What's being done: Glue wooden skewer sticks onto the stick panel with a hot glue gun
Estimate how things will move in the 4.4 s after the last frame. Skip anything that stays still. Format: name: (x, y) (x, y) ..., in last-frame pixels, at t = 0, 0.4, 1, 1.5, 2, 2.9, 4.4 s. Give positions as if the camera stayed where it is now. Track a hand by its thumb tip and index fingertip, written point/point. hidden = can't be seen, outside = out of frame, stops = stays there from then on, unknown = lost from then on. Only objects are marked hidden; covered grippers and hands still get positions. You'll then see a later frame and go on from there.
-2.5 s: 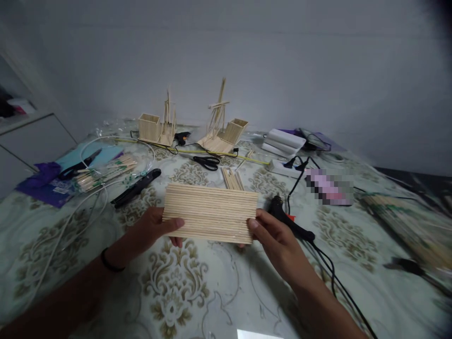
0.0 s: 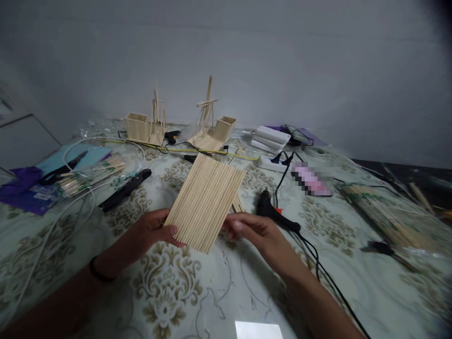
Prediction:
wooden stick panel: (205, 202) (199, 203) (196, 202) (196, 200) (192, 194) (178, 187) (181, 193)
black hot glue gun: (274, 213) (274, 213) (274, 213) (274, 213) (274, 213) (270, 207) (250, 230)
left hand: (181, 229)/(186, 224) (181, 234)/(186, 221) (184, 242)/(178, 248) (184, 239)/(180, 250) (185, 234)/(177, 245) (177, 224)/(189, 230) (174, 231)/(179, 252)
right hand: (231, 221)/(223, 226) (210, 250)/(214, 248) (212, 248)/(218, 261) (214, 240)/(220, 257) (220, 233)/(214, 250) (269, 211)/(271, 204) (225, 237)/(243, 244)

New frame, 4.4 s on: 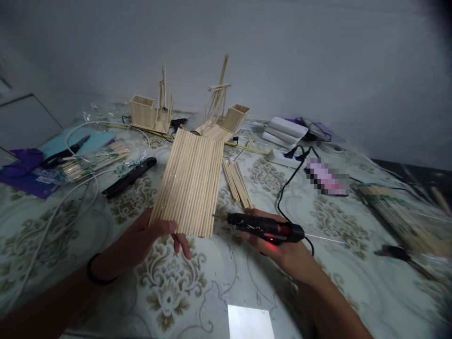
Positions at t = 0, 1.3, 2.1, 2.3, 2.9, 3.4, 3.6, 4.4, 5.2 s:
black hot glue gun: (265, 227) (263, 230) (262, 231) (265, 227) (264, 229) (264, 236) (262, 235) (266, 227) (275, 220)
right hand: (235, 232)/(253, 240) (237, 239)/(242, 235) (232, 239)/(247, 243) (235, 232)/(253, 239) (233, 237)/(250, 242) (234, 246)/(252, 248) (232, 242)/(251, 246) (236, 230)/(250, 237) (243, 217)/(257, 228)

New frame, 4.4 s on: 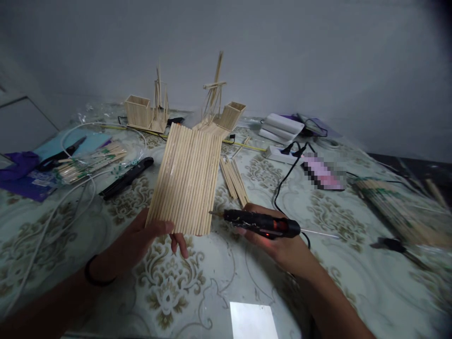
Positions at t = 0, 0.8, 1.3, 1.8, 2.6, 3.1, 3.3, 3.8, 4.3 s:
wooden stick panel: (186, 180) (192, 185) (195, 191) (195, 194) (195, 195) (195, 195) (195, 196) (196, 197) (196, 202)
black hot glue gun: (261, 223) (270, 217) (280, 211) (281, 211) (280, 209) (283, 207) (284, 207) (286, 206) (293, 205)
left hand: (178, 223)/(184, 241) (178, 229)/(185, 244) (177, 235)/(182, 250) (176, 235)/(183, 249) (179, 234)/(185, 245) (179, 237)/(185, 245) (177, 237)/(180, 247) (177, 238)/(184, 246) (177, 243)/(186, 250)
right hand: (232, 228)/(247, 235) (239, 215)/(253, 224) (246, 209)/(255, 218) (247, 207)/(256, 217) (249, 205)/(257, 217) (251, 204)/(256, 211) (252, 202)/(257, 211) (254, 202)/(262, 213) (260, 199)/(264, 205)

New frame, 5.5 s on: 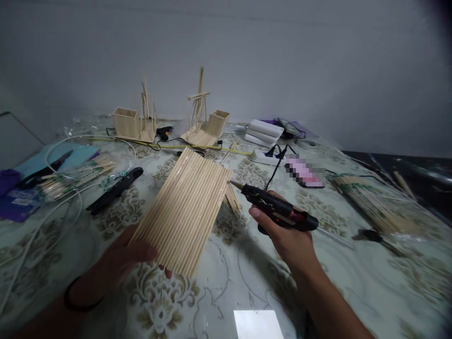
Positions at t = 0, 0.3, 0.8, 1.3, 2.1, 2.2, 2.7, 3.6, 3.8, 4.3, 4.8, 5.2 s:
wooden stick panel: (184, 211) (183, 211) (181, 211) (180, 210) (177, 207) (175, 205) (174, 200) (101, 171) (171, 269) (189, 265) (191, 273) (197, 244)
black hot glue gun: (278, 208) (273, 209) (268, 210) (265, 214) (254, 226) (251, 233) (246, 244) (246, 219) (248, 211) (234, 215) (233, 216) (252, 209)
left hand: (160, 254)/(171, 255) (160, 254)/(171, 250) (159, 252)/(171, 250) (161, 250)/(171, 253) (161, 245)/(169, 257) (161, 240)/(171, 251) (161, 234)/(170, 256) (156, 210)/(160, 227) (158, 216)/(169, 205) (156, 223)/(178, 209) (167, 233)/(178, 206) (177, 235)/(184, 243)
right hand: (244, 206)/(256, 216) (242, 205)/(253, 216) (236, 210)/(248, 218) (234, 213)/(251, 223) (225, 233)/(240, 242) (224, 239)/(236, 246) (221, 255)/(234, 258) (224, 225)/(238, 233) (228, 217)/(234, 224) (213, 226)/(211, 226) (210, 241)/(218, 234) (219, 223)/(230, 222)

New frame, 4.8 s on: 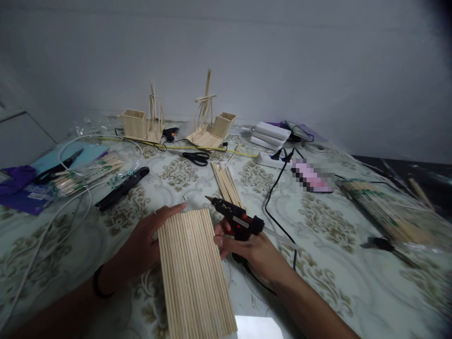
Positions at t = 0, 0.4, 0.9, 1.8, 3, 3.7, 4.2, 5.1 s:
wooden stick panel: (194, 271) (201, 242) (203, 235) (191, 232) stops
black hot glue gun: (237, 218) (256, 211) (260, 209) (240, 229) (236, 233) stops
left hand: (172, 231)/(183, 205) (182, 233)/(189, 242) (189, 254)/(201, 233) (182, 230)/(188, 225) (179, 228)/(185, 220) stops
right hand: (214, 240)/(222, 234) (223, 223)/(234, 223) (229, 215)/(239, 219) (218, 233)/(229, 240) stops

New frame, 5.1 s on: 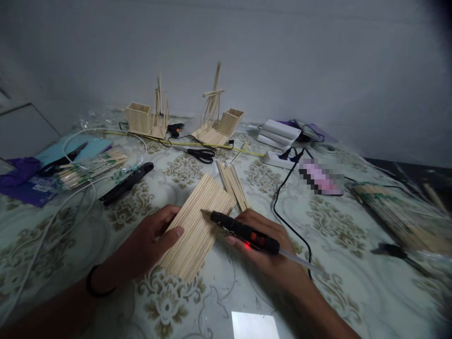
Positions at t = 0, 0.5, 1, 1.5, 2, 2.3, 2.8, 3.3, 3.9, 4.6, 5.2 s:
wooden stick panel: (196, 226) (195, 226) (196, 227) (194, 226) (192, 217) (193, 217) (193, 214) (191, 217) (187, 213) (191, 222) (194, 224)
black hot glue gun: (244, 233) (244, 235) (244, 234) (241, 230) (255, 221) (256, 219) (259, 217) (266, 214) (258, 220) (258, 219) (242, 235)
left hand: (185, 225)/(191, 218) (184, 225)/(190, 218) (184, 226)/(191, 218) (186, 229)/(191, 219) (179, 219)/(184, 208) (179, 219)/(183, 210) (178, 217)/(181, 208) (177, 217)/(179, 209) (173, 215)/(173, 205) (179, 222)/(185, 212) (182, 225)/(185, 216)
right hand: (225, 235)/(234, 240) (225, 235)/(232, 240) (225, 235)/(231, 238) (224, 233)/(232, 239) (238, 222)/(251, 235) (239, 218)/(252, 231) (241, 216)/(253, 228) (246, 212)/(257, 225) (240, 219)/(255, 233) (237, 219)/(249, 231) (226, 235)/(232, 239)

